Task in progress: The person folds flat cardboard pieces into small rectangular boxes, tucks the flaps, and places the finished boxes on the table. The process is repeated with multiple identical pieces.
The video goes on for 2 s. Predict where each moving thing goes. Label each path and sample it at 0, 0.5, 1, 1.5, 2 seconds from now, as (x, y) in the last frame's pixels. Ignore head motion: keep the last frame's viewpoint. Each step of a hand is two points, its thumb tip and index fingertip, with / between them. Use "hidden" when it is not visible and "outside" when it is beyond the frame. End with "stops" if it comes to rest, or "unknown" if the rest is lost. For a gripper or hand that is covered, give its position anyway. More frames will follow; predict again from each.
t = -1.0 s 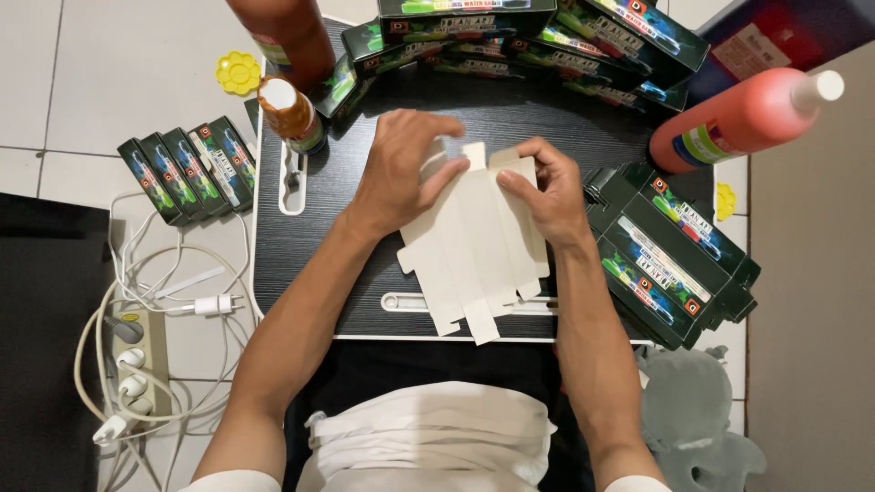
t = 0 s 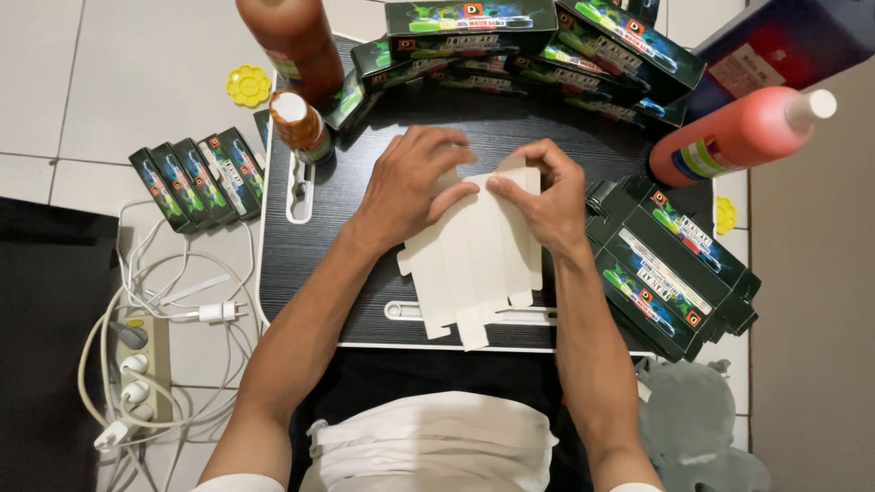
left hand: (474, 183)/(468, 166) (464, 172)/(460, 154) (457, 188)/(456, 179) (461, 196)/(463, 179) (461, 182)/(461, 148)

